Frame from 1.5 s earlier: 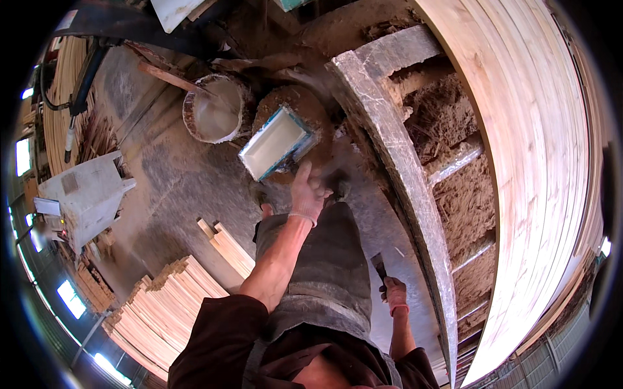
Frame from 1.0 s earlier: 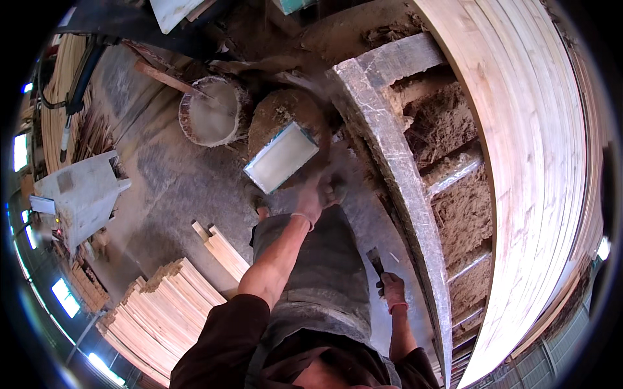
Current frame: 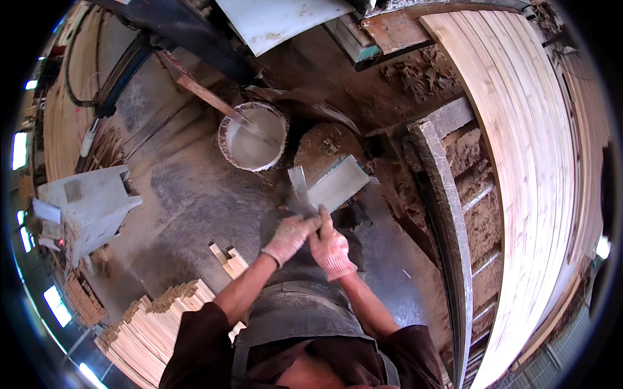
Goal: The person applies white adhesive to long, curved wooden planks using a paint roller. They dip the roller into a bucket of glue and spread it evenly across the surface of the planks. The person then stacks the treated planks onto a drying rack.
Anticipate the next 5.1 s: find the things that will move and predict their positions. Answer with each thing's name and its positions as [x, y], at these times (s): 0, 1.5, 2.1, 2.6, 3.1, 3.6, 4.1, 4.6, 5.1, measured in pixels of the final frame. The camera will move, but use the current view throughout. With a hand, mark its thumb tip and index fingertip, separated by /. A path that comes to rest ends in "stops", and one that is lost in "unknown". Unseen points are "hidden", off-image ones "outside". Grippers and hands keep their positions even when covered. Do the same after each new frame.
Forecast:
metal putty knife: [303, 194] [325, 152] stops
left hand: [319, 222]/[318, 224] [239, 236]/[243, 241] [231, 207]/[237, 212] [236, 217]/[242, 221] [258, 241]/[263, 240] [242, 223]/[251, 225] [235, 203]/[241, 208] [237, 232]/[243, 236] [251, 275]/[258, 279]
right hand: [310, 231]/[326, 207] [375, 244]/[379, 227] [337, 215]/[363, 210] [221, 338]/[217, 339] outside [210, 350]/[210, 348] [169, 315]/[167, 314] [376, 121]/[383, 113] [361, 37]/[376, 27]

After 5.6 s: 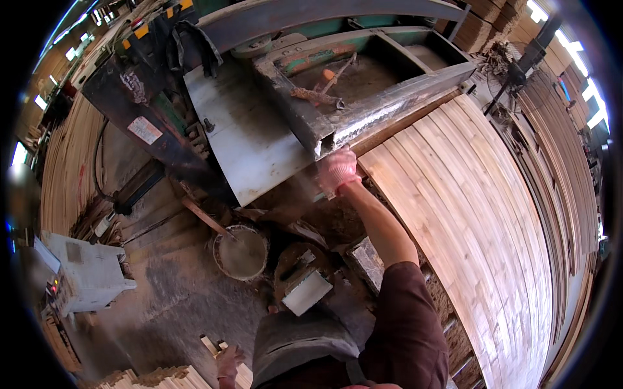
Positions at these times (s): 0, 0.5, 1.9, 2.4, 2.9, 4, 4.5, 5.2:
long panel of joined wooden planks: [482, 233] [488, 244] [494, 259] [470, 209] [470, 209] hidden hidden hidden
left hand: [235, 346]/[235, 351] [197, 220]/[191, 204] [233, 344]/[231, 341] [200, 368]/[208, 369] [145, 318]/[151, 320] [84, 219]/[85, 220] [89, 192]/[91, 194] [89, 132]/[90, 134]
right hand: [332, 178]/[332, 164] [419, 255]/[425, 254] [403, 203]/[415, 203] [265, 318]/[270, 313] [121, 287]/[125, 284] [128, 209]/[131, 212] [96, 134]/[99, 137] [113, 96]/[115, 97]

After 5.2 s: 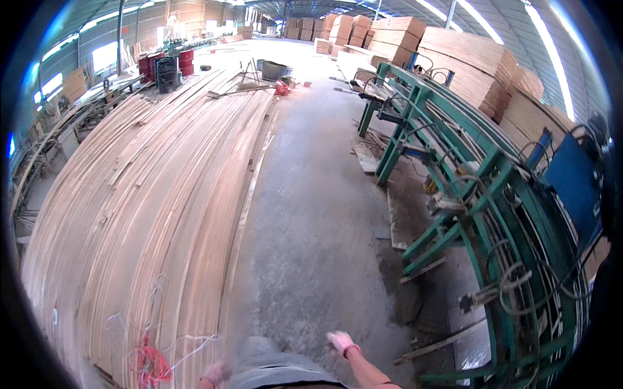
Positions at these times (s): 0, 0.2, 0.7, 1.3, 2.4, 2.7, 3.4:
left hand: [226, 368]/[226, 370] [224, 340]/[224, 345] [236, 175]/[238, 178] [245, 154]/[243, 157] [284, 80]/[284, 84] [291, 88]/[289, 89] [320, 75]/[319, 76]
right hand: [327, 338]/[328, 341] [304, 261]/[302, 264] [320, 247]/[321, 252] [302, 143]/[302, 147] [321, 73]/[322, 75] [324, 74]/[325, 77] [355, 92]/[353, 93]

